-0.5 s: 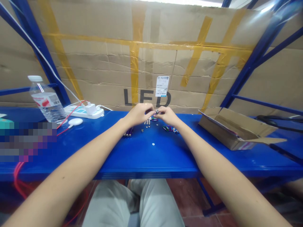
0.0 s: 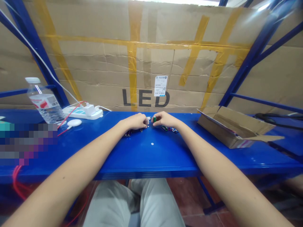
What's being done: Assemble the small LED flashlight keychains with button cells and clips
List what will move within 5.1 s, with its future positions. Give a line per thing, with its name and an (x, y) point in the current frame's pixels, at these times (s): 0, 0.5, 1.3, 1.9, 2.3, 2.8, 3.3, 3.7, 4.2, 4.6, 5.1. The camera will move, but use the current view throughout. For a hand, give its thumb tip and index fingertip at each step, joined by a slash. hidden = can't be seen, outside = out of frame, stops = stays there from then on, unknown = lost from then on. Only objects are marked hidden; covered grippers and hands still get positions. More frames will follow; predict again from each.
green mini flashlight: (154, 119) (154, 121) (156, 117) (155, 118) (155, 119) (155, 119) (155, 118) (155, 118) (153, 114) (141, 108) (143, 106)
flashlight end cap with chain: (142, 131) (142, 131) (142, 131) (142, 131) (142, 131) (142, 131) (142, 131) (142, 131) (142, 131) (141, 132) (151, 113)
silver button cells: hidden (146, 124) (154, 117) hidden hidden hidden hidden hidden hidden hidden hidden
left hand: (145, 127)/(145, 128) (143, 128)/(144, 127) (155, 119)/(156, 119) (146, 124)/(150, 126) (146, 126)/(148, 128) (146, 127)/(149, 128) (152, 118)/(154, 119) (154, 119)/(156, 119) (150, 111)/(152, 110) (142, 101)/(144, 100) (146, 104)/(146, 100)
right hand: (154, 125)/(153, 123) (154, 128)/(153, 126) (155, 122)/(152, 122) (156, 122)/(154, 121) (155, 123)/(154, 123) (155, 124)/(155, 123) (157, 123)/(154, 123) (156, 123)/(153, 122) (152, 120)/(153, 114) (140, 132)/(141, 132) (151, 114)/(153, 115)

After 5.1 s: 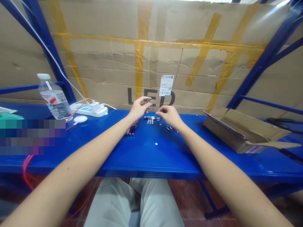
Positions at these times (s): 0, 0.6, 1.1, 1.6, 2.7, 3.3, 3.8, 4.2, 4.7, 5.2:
green mini flashlight: (148, 105) (155, 109) (157, 110) (157, 114) (158, 115) (158, 116) (157, 115) (157, 115) (158, 113) (159, 112)
left hand: (151, 104)/(151, 99) (157, 112)/(158, 111) (156, 108)/(155, 115) (157, 115)/(158, 116) (157, 116)/(157, 121) (157, 114)/(157, 118) (159, 115)/(158, 116) (158, 116)/(158, 117) (158, 113)/(159, 115) (159, 112)/(160, 115)
right hand: (156, 113)/(157, 115) (159, 110)/(159, 109) (160, 111)/(160, 113) (159, 116)/(164, 121) (160, 116)/(163, 121) (161, 117)/(163, 121) (159, 117)/(164, 122) (158, 119)/(163, 123) (161, 115)/(162, 118) (161, 113)/(164, 115)

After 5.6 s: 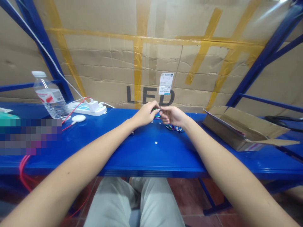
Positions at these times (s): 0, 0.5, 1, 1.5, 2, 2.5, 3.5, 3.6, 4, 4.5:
small carabiner clip: hidden (166, 126) (160, 125) (159, 115) (159, 112) (159, 112) (160, 111) (160, 112) (160, 115) (159, 120)
left hand: (158, 110)/(159, 111) (153, 108)/(154, 109) (155, 109)/(156, 110) (155, 111)/(157, 112) (155, 114)/(158, 114) (156, 115)/(158, 114) (149, 109)/(149, 108) (150, 108)/(150, 107) (151, 107)/(150, 105) (147, 93)/(155, 99)
right hand: (160, 108)/(162, 114) (167, 129)/(168, 127) (161, 125)/(162, 126) (158, 114)/(159, 114) (159, 115)/(156, 113) (159, 116)/(156, 111) (161, 112)/(159, 110) (159, 111)/(159, 108) (158, 110)/(160, 107) (155, 113)/(158, 117)

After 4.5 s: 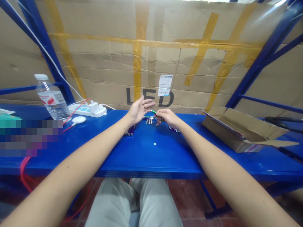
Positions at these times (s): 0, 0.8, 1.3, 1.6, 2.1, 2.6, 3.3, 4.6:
small carabiner clip: (159, 122) (159, 124) (158, 125) (158, 124) (158, 124) (159, 125) (162, 123) (163, 116)
left hand: (146, 95)/(154, 101) (134, 93)/(150, 99) (134, 93)/(151, 99) (135, 94)/(152, 100) (136, 93)/(153, 100) (137, 94)/(153, 101) (138, 94)/(153, 102) (152, 111)/(152, 111)
right hand: (154, 114)/(157, 118) (154, 117)/(156, 121) (153, 118)/(156, 122) (153, 118)/(156, 122) (155, 118)/(155, 122) (154, 117)/(158, 121) (157, 116)/(160, 119) (160, 111)/(163, 110)

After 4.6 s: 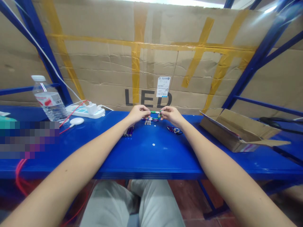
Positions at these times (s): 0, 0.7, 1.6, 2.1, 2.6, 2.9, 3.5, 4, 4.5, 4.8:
green mini flashlight: (155, 113) (154, 111) (150, 116) (150, 116) (151, 116) (151, 117) (148, 117) stops
flashlight end cap with chain: (160, 113) (159, 111) (154, 117) hidden hidden hidden (153, 118) stops
purple mini flashlight: (131, 131) (131, 131) (131, 131) (131, 131) (131, 131) (131, 131) (131, 131) (131, 131) (135, 131) (148, 129)
flashlight end cap with chain: hidden hidden hidden hidden hidden hidden (131, 137) (131, 137) (135, 136) (141, 130)
left hand: (151, 112)/(150, 112) (149, 111)/(148, 111) (144, 116)/(147, 116) (147, 116)/(150, 116) (147, 116)/(150, 117) (149, 115)/(150, 117) (139, 116)/(140, 117) (132, 123)/(136, 125) (133, 124)/(138, 125) (140, 128)/(143, 128)
right hand: (159, 112)/(161, 111) (160, 113)/(162, 109) (156, 116)/(154, 116) (156, 116)/(152, 117) (157, 117)/(152, 117) (157, 117)/(152, 117) (158, 111)/(153, 112) (145, 128)/(135, 128) (138, 132)/(135, 134) (151, 135)/(150, 135)

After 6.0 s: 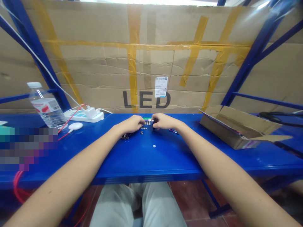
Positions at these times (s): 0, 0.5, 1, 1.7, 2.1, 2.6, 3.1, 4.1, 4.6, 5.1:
silver button cells: hidden hidden (141, 127) (151, 122) (151, 122) (152, 123) (151, 121) hidden hidden hidden
left hand: (141, 125)/(145, 127) (140, 129)/(141, 129) (138, 129)/(141, 129) (151, 122)/(153, 123) (151, 122)/(153, 122) (150, 123)/(152, 124) (148, 122)/(151, 122) (142, 131)/(144, 131) (142, 127)/(144, 129) (146, 127)/(144, 130)

